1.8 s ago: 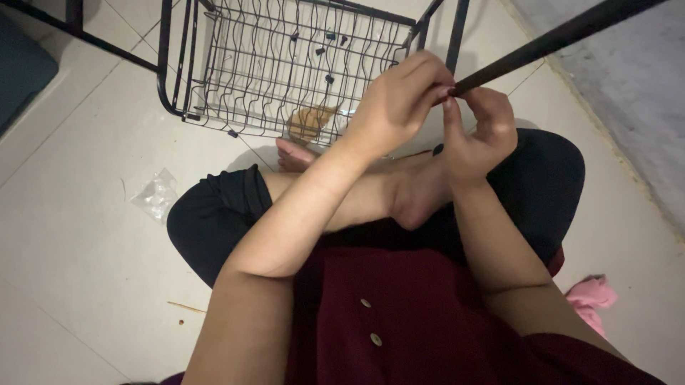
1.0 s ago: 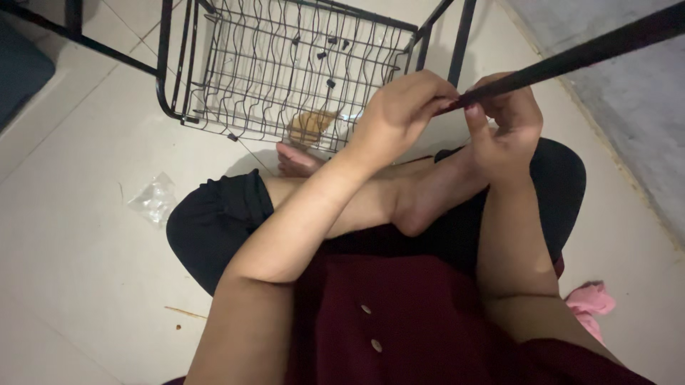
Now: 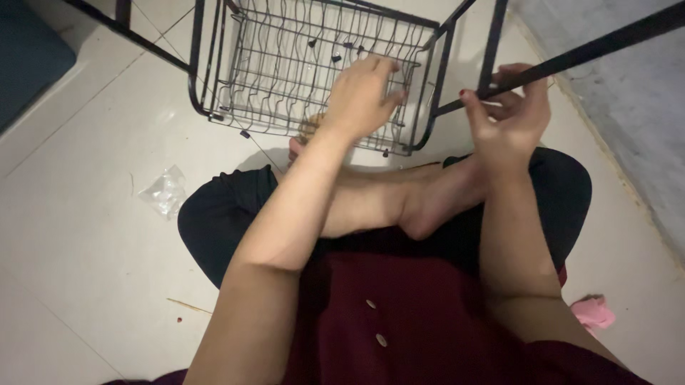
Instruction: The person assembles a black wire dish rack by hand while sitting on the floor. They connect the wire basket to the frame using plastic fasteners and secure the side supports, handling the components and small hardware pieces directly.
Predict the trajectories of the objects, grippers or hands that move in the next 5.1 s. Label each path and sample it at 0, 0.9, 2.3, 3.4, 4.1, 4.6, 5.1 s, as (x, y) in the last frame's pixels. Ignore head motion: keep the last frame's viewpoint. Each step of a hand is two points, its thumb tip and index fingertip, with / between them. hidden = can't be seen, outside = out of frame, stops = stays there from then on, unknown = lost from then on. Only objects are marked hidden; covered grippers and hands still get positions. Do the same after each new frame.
black metal dish rack frame: (321, 77) (303, 80) (301, 78) (299, 52) (315, 65) (327, 74) (322, 58)
black wire basket: (319, 79) (302, 86) (296, 82) (294, 60) (316, 69) (327, 79) (313, 67)
left hand: (405, 99)/(396, 70) (345, 99)/(360, 82) (323, 97)/(321, 78) (334, 95)/(337, 79) (354, 125)/(348, 120) (354, 126)/(348, 124) (354, 116)/(350, 110)

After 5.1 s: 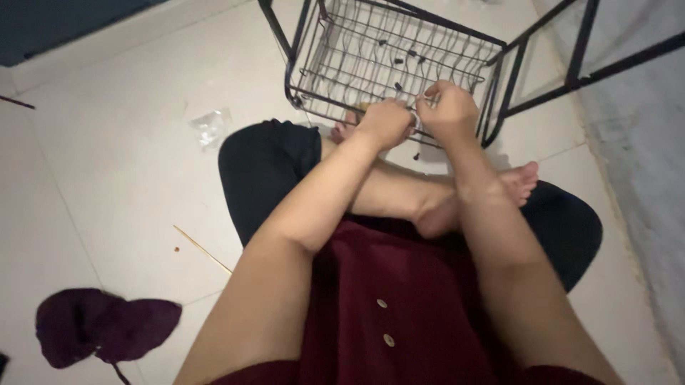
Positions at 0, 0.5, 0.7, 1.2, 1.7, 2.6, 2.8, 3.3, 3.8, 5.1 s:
black wire basket: (396, 73) (398, 64) (400, 66) (404, 63) (401, 53) (398, 64) (400, 58) (400, 60) (393, 72) (390, 74)
left hand: (410, 129)/(407, 123) (345, 45)/(335, 9) (345, 51)/(337, 28) (355, 39)/outside (377, 47)/outside (412, 90)/(390, 59) (398, 83)/(385, 65) (395, 77)/(395, 67) stops
right hand: (420, 97)/(430, 95) (425, 82)/(435, 84) (423, 87)/(432, 92) (434, 77)/(437, 81) (429, 62)/(431, 72) (422, 76)/(427, 80) (425, 66)/(429, 73) (537, 54)/(547, 56) (518, 101)/(531, 102) (484, 86)/(504, 69)

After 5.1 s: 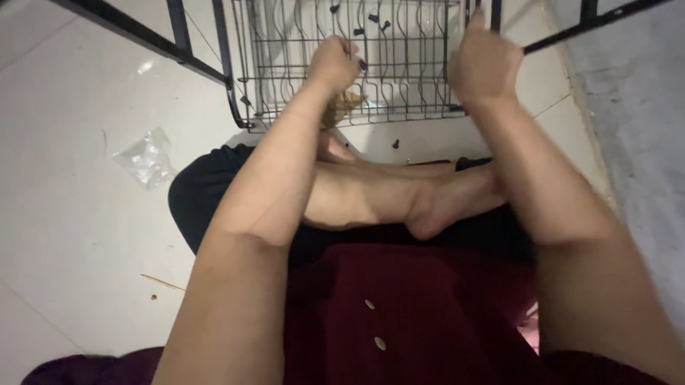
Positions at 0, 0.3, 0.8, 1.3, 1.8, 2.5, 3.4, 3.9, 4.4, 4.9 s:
black metal dish rack frame: (353, 59) (353, 59) (353, 59) (353, 59) (357, 54) (368, 71) (364, 82) (362, 88) (356, 92) (358, 82)
black wire basket: (351, 59) (358, 49) (359, 54) (371, 59) (375, 43) (383, 42) (385, 61) (381, 70) (377, 55) (384, 34)
left hand: (355, 61)/(351, 52) (358, 65)/(353, 54) (358, 66)/(352, 58) (359, 55)/(351, 52) (349, 53)/(342, 52) (293, 72)/(282, 77) (250, 100)/(241, 94) (254, 107)/(238, 99) (250, 95)/(241, 97) (246, 89)/(243, 90)
right hand: (459, 59)/(478, 37) (478, 45)/(476, 38) (478, 42)/(485, 22) (512, 18)/(505, 6) (502, 32)/outside (519, 16)/outside (510, 59)/(514, 40) (511, 67)/(510, 46) (496, 56)/(496, 49) (491, 38)/(498, 33)

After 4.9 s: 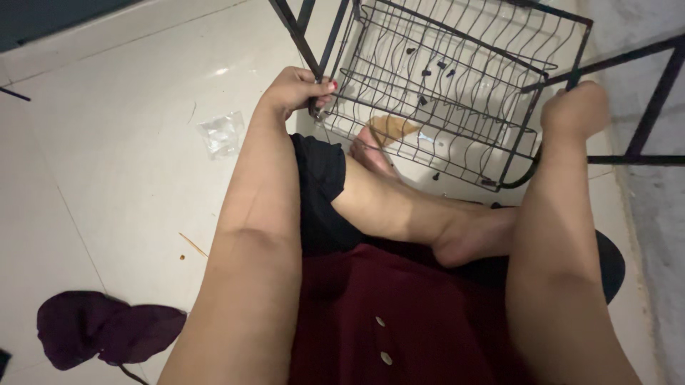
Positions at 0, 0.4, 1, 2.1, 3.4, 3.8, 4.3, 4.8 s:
black metal dish rack frame: (433, 102) (431, 95) (423, 94) (476, 106) (471, 119) (466, 116) (456, 114) (453, 111)
black wire basket: (462, 70) (447, 67) (439, 70) (475, 57) (487, 68) (472, 75) stops
left hand: (332, 87)/(329, 88) (334, 85)/(334, 88) (331, 76)/(329, 85) (459, 143)/(473, 66) (440, 100)/(419, 88) (443, 97)/(417, 87) (445, 86)/(419, 80) (443, 91)/(412, 86)
right hand: (564, 91)/(573, 88) (396, 73)/(415, 73) (410, 84)/(436, 81) (447, 52)/(480, 45) (625, 165)/(620, 149) (633, 175)/(617, 153) (638, 178)/(633, 163) (642, 167)/(627, 160)

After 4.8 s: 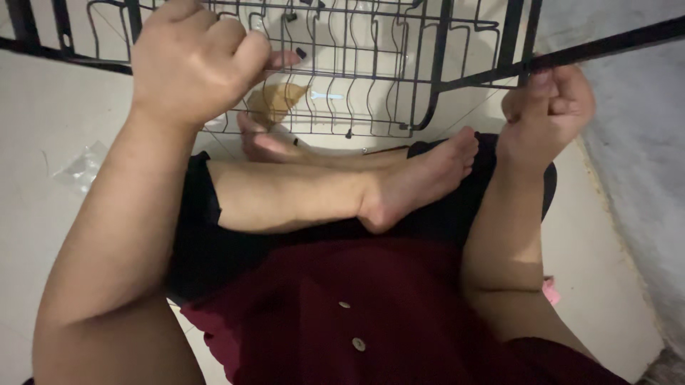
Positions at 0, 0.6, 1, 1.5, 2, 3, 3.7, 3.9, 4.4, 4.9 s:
black wire basket: (300, 30) (301, 32) (299, 35) (304, 41) (303, 39) (298, 15) (299, 13) (299, 18) (298, 22) (295, 22)
left hand: (275, 56)/(226, 68) (281, 56)/(237, 63) (278, 55)/(234, 62) (280, 47)/(244, 47) (280, 50)/(237, 58) (283, 48)/(235, 64) (275, 49)/(232, 62) (275, 47)/(232, 60) (283, 42)/(232, 58) (280, 43)/(236, 57)
right hand: (546, 73)/(532, 66) (526, 71)/(521, 82) (539, 72)/(533, 92) (545, 68)/(541, 86) (540, 71)/(532, 88) (527, 83)/(525, 76) (530, 71)/(525, 67) (531, 70)/(521, 78) (497, 73)/(518, 70) (498, 68)/(507, 70)

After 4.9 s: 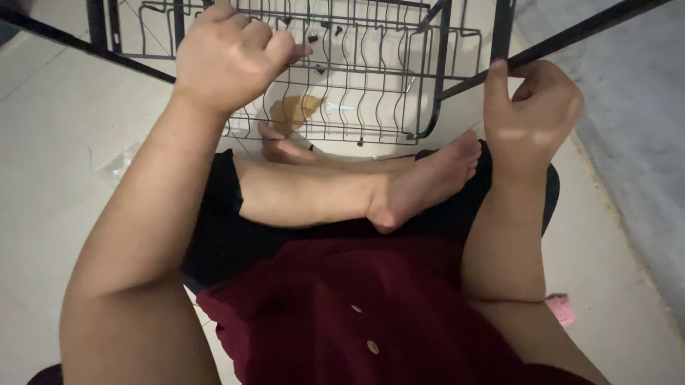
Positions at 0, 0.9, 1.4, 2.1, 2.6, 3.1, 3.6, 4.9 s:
black metal dish rack frame: (323, 73) (314, 79) (316, 74) (314, 84) (310, 81) (308, 76) (293, 72) (278, 46)
black wire basket: (310, 28) (308, 2) (309, 9) (339, 23) (346, 44) (344, 52) (344, 39) (336, 17)
left hand: (296, 48)/(256, 60) (303, 53)/(264, 65) (305, 49)/(259, 61) (296, 80)/(272, 80) (329, 111)/(311, 97) (419, 131)/(411, 46) (494, 90)/(490, 74) (466, 90)/(489, 37)
right hand: (500, 71)/(509, 73) (498, 54)/(509, 62) (497, 46)/(505, 65) (482, 52)/(478, 58) (479, 44)/(474, 51) (473, 57)/(472, 55) (548, 86)/(555, 45) (539, 59)/(543, 69)

